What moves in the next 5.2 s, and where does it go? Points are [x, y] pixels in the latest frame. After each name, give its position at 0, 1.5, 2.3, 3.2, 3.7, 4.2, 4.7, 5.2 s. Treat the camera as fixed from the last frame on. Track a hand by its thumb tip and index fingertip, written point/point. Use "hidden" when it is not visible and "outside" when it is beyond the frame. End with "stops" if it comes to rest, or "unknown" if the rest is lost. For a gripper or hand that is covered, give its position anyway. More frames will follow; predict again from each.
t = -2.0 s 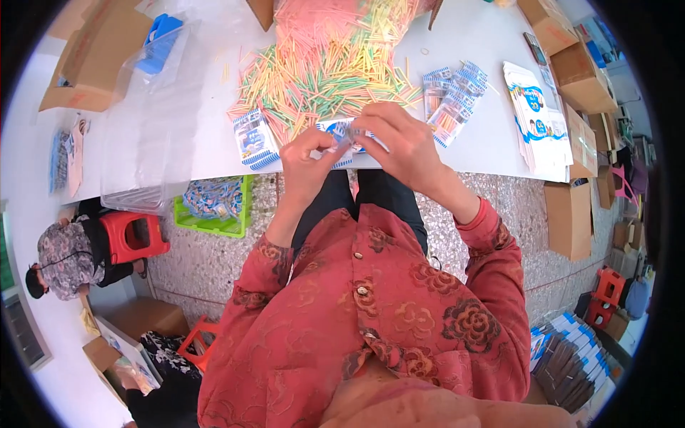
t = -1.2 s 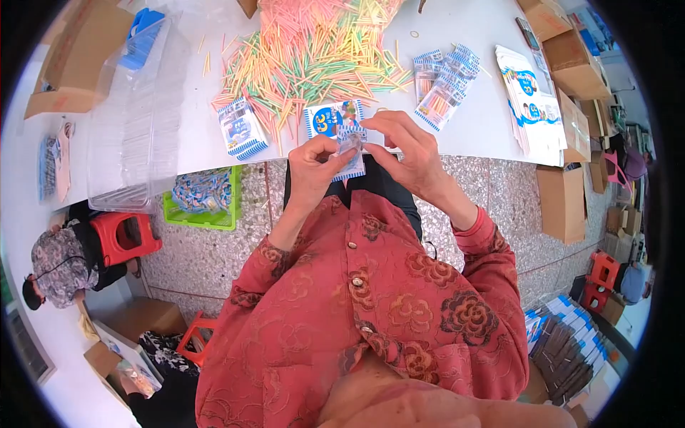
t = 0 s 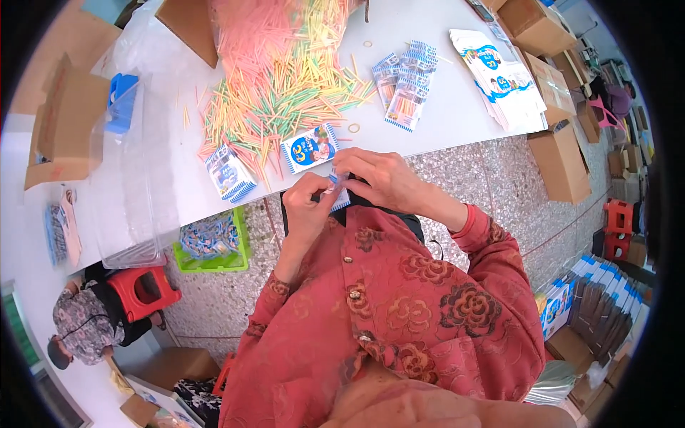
small blue-striped clear pouch: [338, 190] [321, 162] [317, 165] [312, 143] [327, 120] [324, 108] [323, 114] [321, 119]
small bunch of yellow and green candy sticks: hidden hidden [340, 86] [354, 68] [337, 78] [332, 77] [329, 91] [331, 100]
left hand: [335, 188]/[328, 188] [323, 165]/[320, 160] [318, 169]/[314, 163] [311, 148]/[308, 143] [326, 129]/[323, 124] [326, 118]/[323, 112] [324, 120]/[321, 112] [323, 127]/[321, 118]
right hand: [346, 183]/[344, 173] [367, 96]/[353, 86] [348, 94]/[344, 91] [346, 77]/[346, 72] [330, 97]/[326, 92] [323, 83]/[314, 77] [334, 82]/[338, 91] [323, 73]/[326, 68]

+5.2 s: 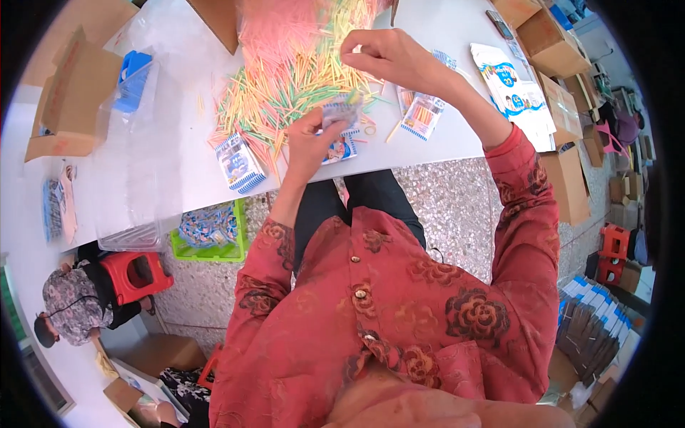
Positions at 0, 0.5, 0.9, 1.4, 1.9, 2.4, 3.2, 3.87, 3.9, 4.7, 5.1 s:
small blue-striped clear pouch: [340, 118] [333, 120] [335, 120] [331, 120] [328, 121] [333, 121] [336, 118] [388, 136] [393, 133] [416, 121] [417, 119]
stack of filled blue-striped pouches: [425, 103] [425, 103] [425, 103] [425, 103] [425, 103] [425, 103] [425, 103] [425, 103] [425, 103] [434, 82] [436, 84]
single pale candy stick: [395, 129] [382, 101] [366, 71] [342, 95] hidden hidden hidden hidden hidden hidden hidden
few pink and yellow candy sticks: hidden hidden hidden hidden [359, 90] [363, 58] hidden hidden hidden hidden hidden
left hand: [342, 126]/[341, 117] [335, 128]/[333, 115] [337, 132]/[337, 119] [334, 131]/[332, 118] [331, 131]/[329, 121] [337, 133]/[335, 123] [329, 127]/[331, 117] [367, 142]/[364, 128] [370, 141]/[366, 124] [407, 93]/[386, 77] [402, 82]/[386, 70]
right hand: [351, 72]/[353, 67] [389, 131]/[383, 126] [369, 78]/[359, 62] [346, 89]/[337, 83] [362, 101]/[363, 98] [365, 65]/[362, 62] [350, 108]/[346, 101] [384, 133]/[386, 124] [391, 128]/[395, 119] [424, 113]/[434, 102] [426, 115]/[435, 105]

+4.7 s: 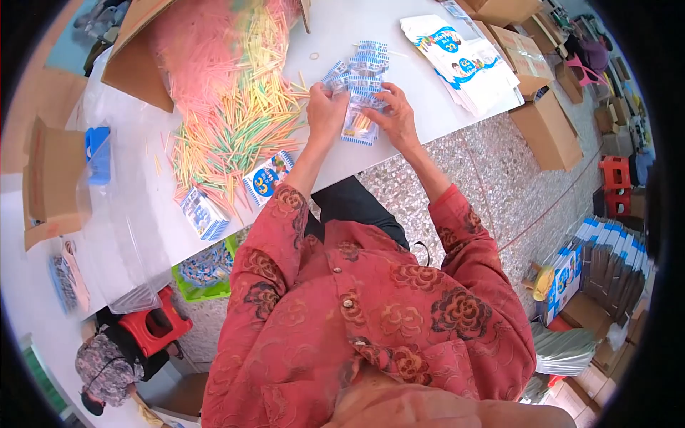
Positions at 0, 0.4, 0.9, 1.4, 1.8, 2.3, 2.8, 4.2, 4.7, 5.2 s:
stack of filled blue-striped pouches: [361, 77] [363, 79] [369, 81] [370, 81] [368, 81] [369, 83] [367, 85] [384, 105] [388, 103] [110, 163]
left hand: [344, 94]/[320, 85] [337, 85]/[320, 77] [350, 77]/[340, 69] [360, 84]/[343, 71] [365, 98]/[338, 72] [366, 116]/[343, 72] [367, 115]/[332, 68] [385, 128]/[367, 94] [385, 129]/[363, 95] [141, 156]/[115, 143]
right hand: [366, 110]/[373, 95] [368, 112]/[375, 98] [370, 106]/[378, 98] [371, 100]/[384, 84] [369, 97]/[381, 75] [380, 48]/[383, 52] [378, 53]/[366, 55] [375, 128]/[378, 92] [372, 126]/[375, 89] [326, 102]/[323, 65]

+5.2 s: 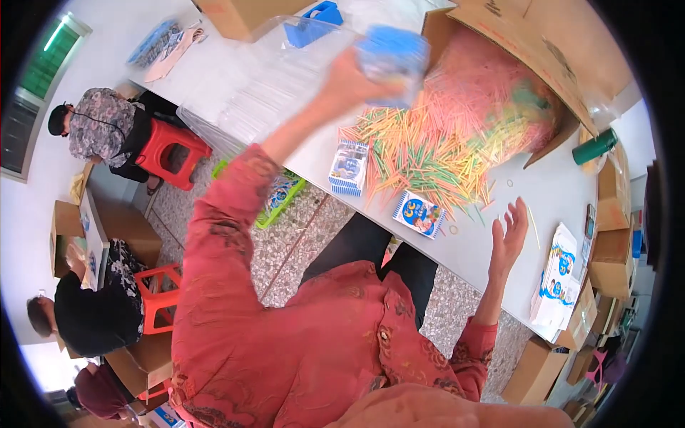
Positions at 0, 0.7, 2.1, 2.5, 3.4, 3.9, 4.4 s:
stack of filled blue-striped pouches: [391, 66] [275, 45] [336, 65] stops
left hand: [400, 94]/[389, 56] [284, 50]/[276, 41] [325, 49]/[335, 57] [307, 42]/[304, 31] [399, 205]/[403, 178] [346, 161]/[331, 146] [344, 156]/[338, 146]
right hand: [497, 223]/[518, 204] [492, 250]/[493, 243] [493, 253]/[494, 244] [491, 247]/[493, 239] [423, 223]/[437, 203] [428, 222]/[438, 203] [430, 209]/[437, 193]

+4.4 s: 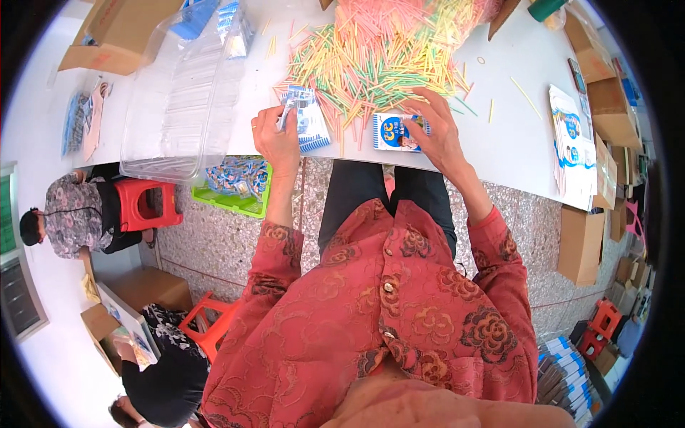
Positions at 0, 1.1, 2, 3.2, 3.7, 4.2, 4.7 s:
small blue-striped clear pouch: [287, 114] [400, 166] [404, 140] [410, 146] [413, 161] [392, 145] [387, 146]
left hand: [293, 112]/[281, 105] [396, 167]/[392, 158] [296, 107]/[279, 94] [401, 154]/[394, 156] [404, 164]/[396, 162] [392, 156]/[384, 157] [386, 154]/[381, 151]
right hand: [409, 122]/[408, 102] [409, 154]/[410, 141] [414, 124]/[413, 119] [430, 147]/[429, 123] [426, 168]/[427, 160] [429, 101]/[424, 88] [411, 98]/[409, 89]

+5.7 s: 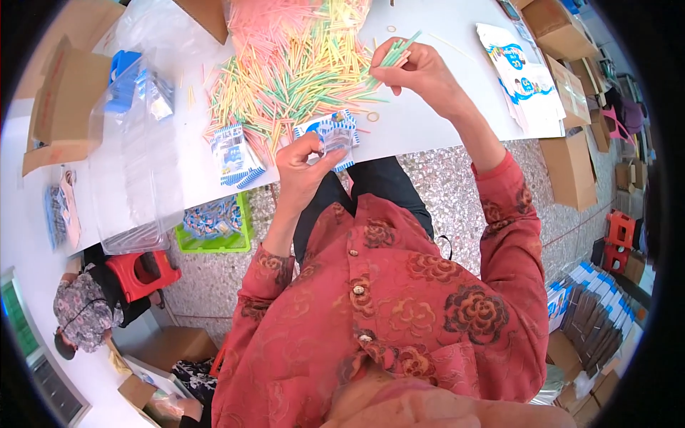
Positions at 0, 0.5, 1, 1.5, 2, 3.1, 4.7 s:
small blue-striped clear pouch: [337, 144] [350, 137] [350, 139] [346, 143] [356, 126] [343, 87] [336, 118]
bunch of mostly green candy sticks: [392, 60] [370, 88] [369, 91] [371, 109] [365, 86] [351, 58] [335, 122]
left hand: [339, 153]/[325, 157] [348, 153]/[334, 152] [346, 154]/[332, 152] [346, 157]/[337, 152] [351, 140]/[349, 134] [321, 77]/[341, 72] [339, 127]/[334, 116]
right hand: [374, 74]/[378, 74] [354, 116]/[356, 110] [354, 121]/[356, 115] [358, 130]/[355, 121] [361, 111]/[358, 101] [337, 48]/[326, 56] [355, 110]/[348, 100]

